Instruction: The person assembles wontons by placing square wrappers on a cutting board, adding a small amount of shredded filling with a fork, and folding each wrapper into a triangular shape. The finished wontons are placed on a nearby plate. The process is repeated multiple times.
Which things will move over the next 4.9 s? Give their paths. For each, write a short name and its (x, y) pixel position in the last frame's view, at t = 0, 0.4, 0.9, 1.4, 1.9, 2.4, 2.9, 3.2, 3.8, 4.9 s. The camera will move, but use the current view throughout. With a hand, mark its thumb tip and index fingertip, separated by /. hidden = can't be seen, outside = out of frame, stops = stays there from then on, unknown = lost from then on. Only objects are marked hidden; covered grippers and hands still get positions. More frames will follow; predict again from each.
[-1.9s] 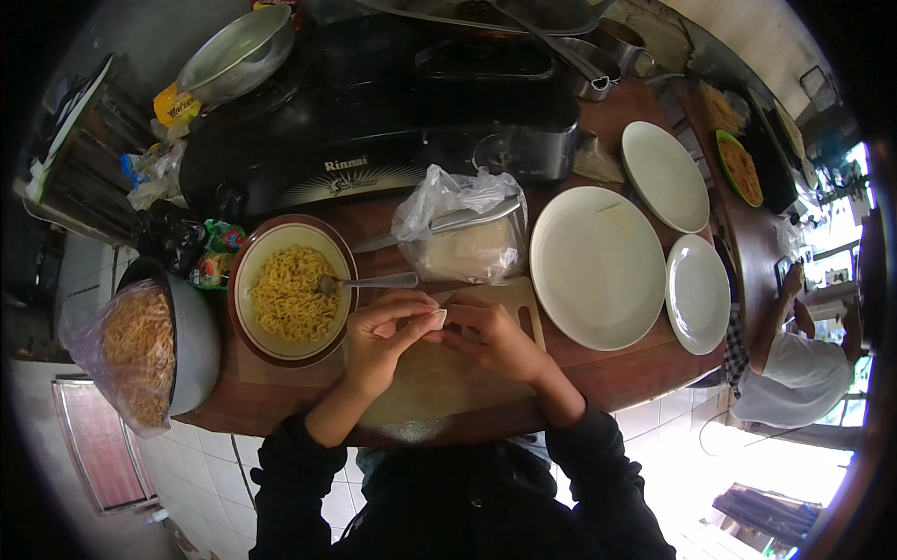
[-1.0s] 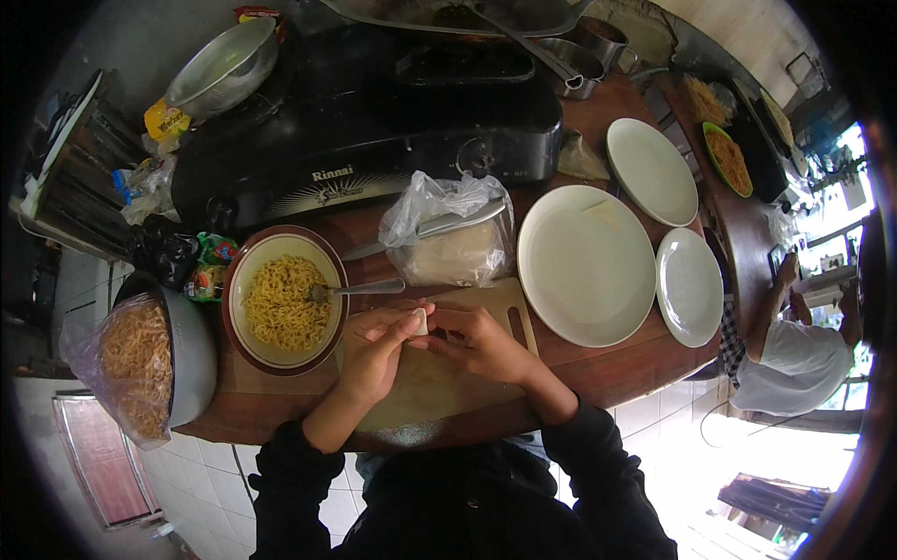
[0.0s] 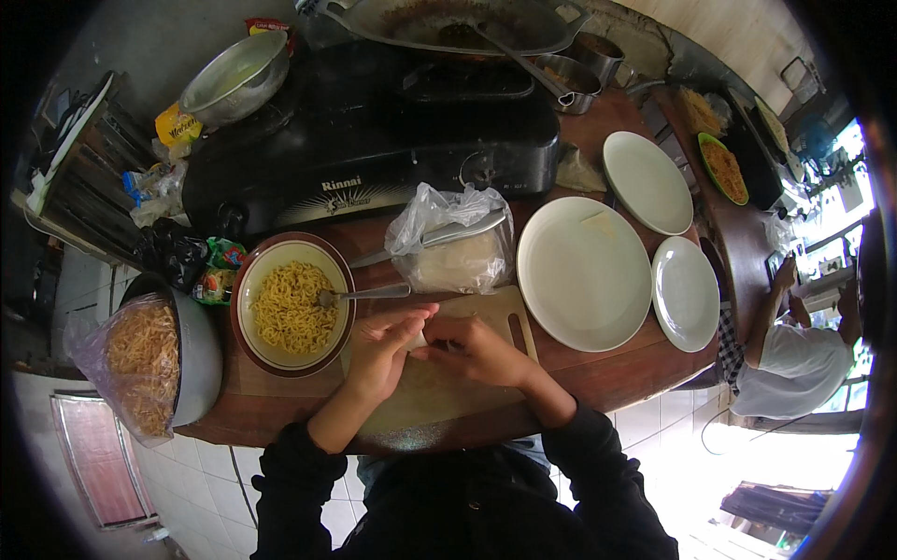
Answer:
folded triangular wonton: (416, 337) (416, 338) (427, 319) (424, 323) (428, 312) (442, 302) (450, 310) (447, 312) (437, 326) (434, 320)
left hand: (414, 323)/(422, 312) (416, 326)/(423, 321) (420, 325)/(433, 307) (413, 321)/(431, 311) (418, 327)/(436, 302) (439, 337)/(443, 319) (434, 332)/(438, 325) (423, 325)/(428, 317) (441, 341)/(445, 321) (435, 339)/(442, 318)
right hand: (423, 357)/(429, 348) (423, 359)/(430, 351) (428, 344)/(422, 335) (422, 348)/(420, 341) (430, 337)/(423, 333) (438, 329)/(428, 315) (461, 310)/(445, 306) (462, 303)/(461, 307) (450, 321)/(454, 321) (450, 328)/(457, 328)

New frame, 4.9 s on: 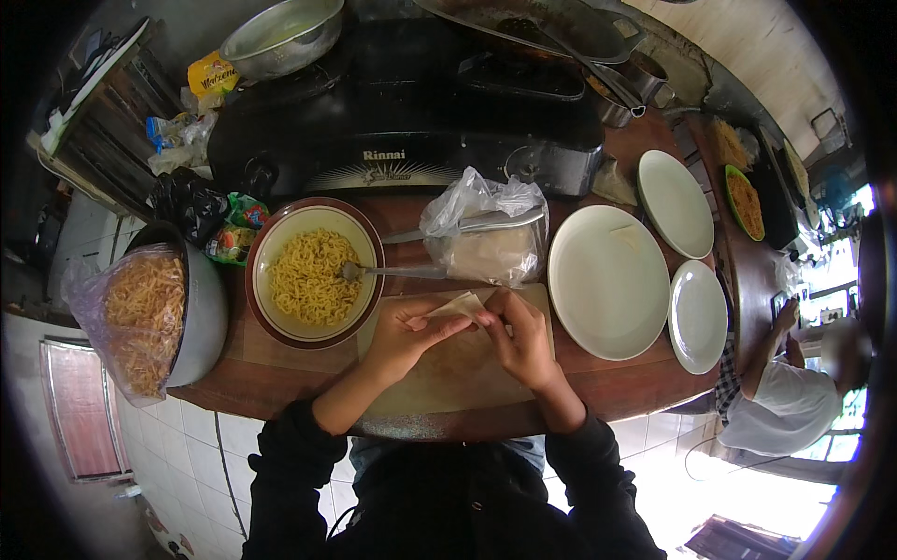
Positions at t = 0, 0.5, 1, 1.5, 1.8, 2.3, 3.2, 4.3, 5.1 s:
folded triangular wonton: (462, 307) (472, 311) (471, 313) (470, 301) (469, 297) (473, 292) (469, 293) (626, 241) (628, 239)
left hand: (462, 326)/(471, 306) (465, 328)/(475, 311) (461, 320)/(467, 308) (459, 308)/(463, 306) (458, 307)/(465, 304) (458, 305)/(462, 294) (454, 312)/(460, 301) (431, 290)/(449, 301) (453, 310)/(472, 317)
right hand: (477, 317)/(484, 318) (491, 307)/(495, 312) (478, 320)/(484, 315) (474, 311)/(479, 308) (478, 303)/(483, 305) (483, 298)/(492, 299) (472, 308)/(478, 303) (629, 254)/(639, 231) (515, 245)/(512, 217)

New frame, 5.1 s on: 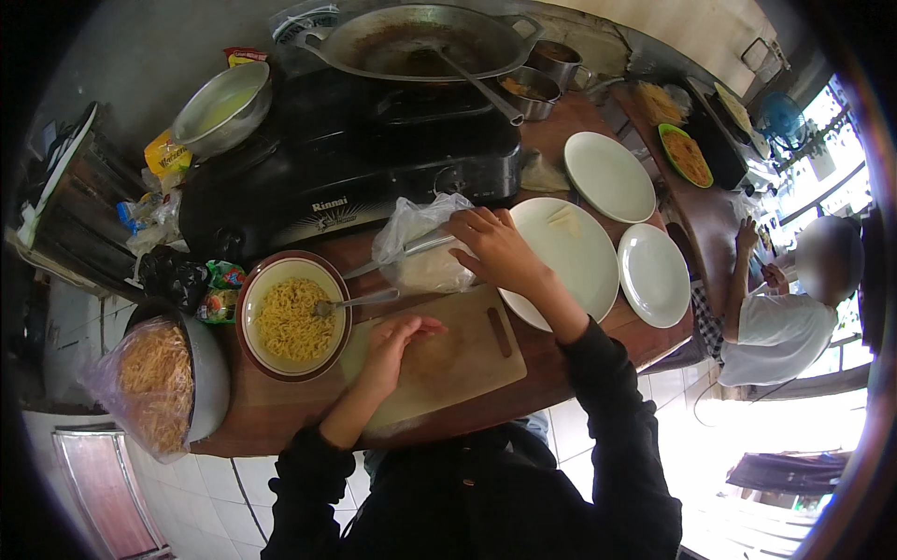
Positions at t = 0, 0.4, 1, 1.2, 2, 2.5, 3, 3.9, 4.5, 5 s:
steel knife: (408, 251) (434, 259) (433, 312) (411, 302) (442, 333) (446, 333) hidden hidden (440, 248) (414, 243)
clear plastic bag of wrappers: (426, 248) (426, 248) (452, 242) (445, 255) (431, 260) (432, 259) (434, 258) (447, 255) (437, 244) (428, 244)
square wonton wrapper: hidden hidden hidden hidden hidden hidden hidden (443, 244) (403, 243) (359, 312)
left hand: (416, 322)/(434, 325) (420, 328)/(432, 325) (452, 246)/(444, 239) (510, 294)/(501, 284) (436, 271)/(413, 260) (437, 270)/(417, 249) (436, 269)/(418, 251) (435, 243)/(426, 247) (385, 250)/(373, 248) (340, 314)/(332, 306)
right hand: (458, 254)/(450, 231) (464, 266)/(459, 252) (444, 324)/(445, 301) (445, 338)/(443, 301) (451, 349)/(445, 335) (451, 346)/(446, 336) (452, 340)/(447, 329) (451, 333)/(447, 322) (466, 256)/(452, 236) (449, 225)/(449, 205)

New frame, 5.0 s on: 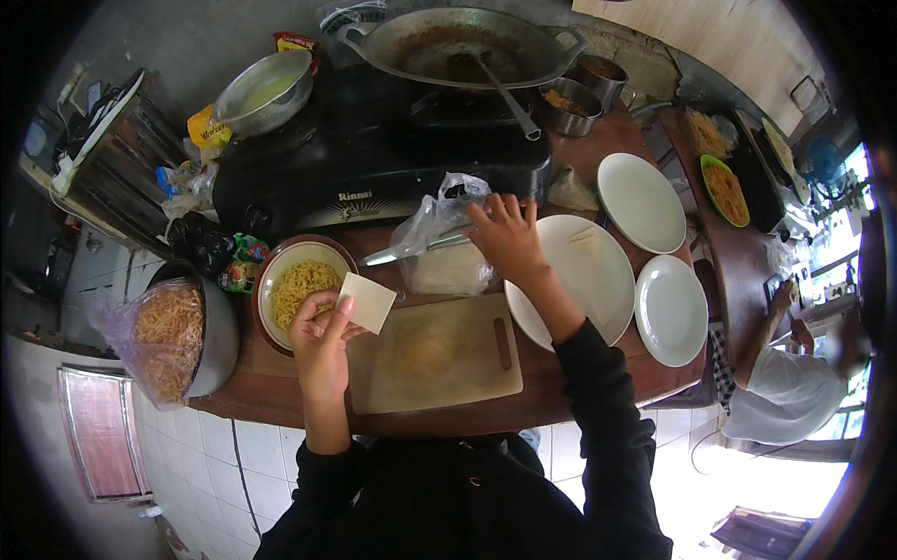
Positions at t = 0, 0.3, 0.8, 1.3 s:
steel knife: (432, 244) (412, 249) stops
square wonton wrapper: (364, 302) (335, 300) (251, 323) (250, 331)
metal fork: (368, 293) (368, 293) (368, 293) (318, 267)
left hand: (346, 301)/(340, 293) (318, 309)/(323, 295) (244, 339)/(243, 327) (243, 345)/(243, 327)
right hand: (470, 231)/(472, 211) (442, 285)/(451, 264) (410, 320)/(425, 287) (336, 250)/(334, 246)

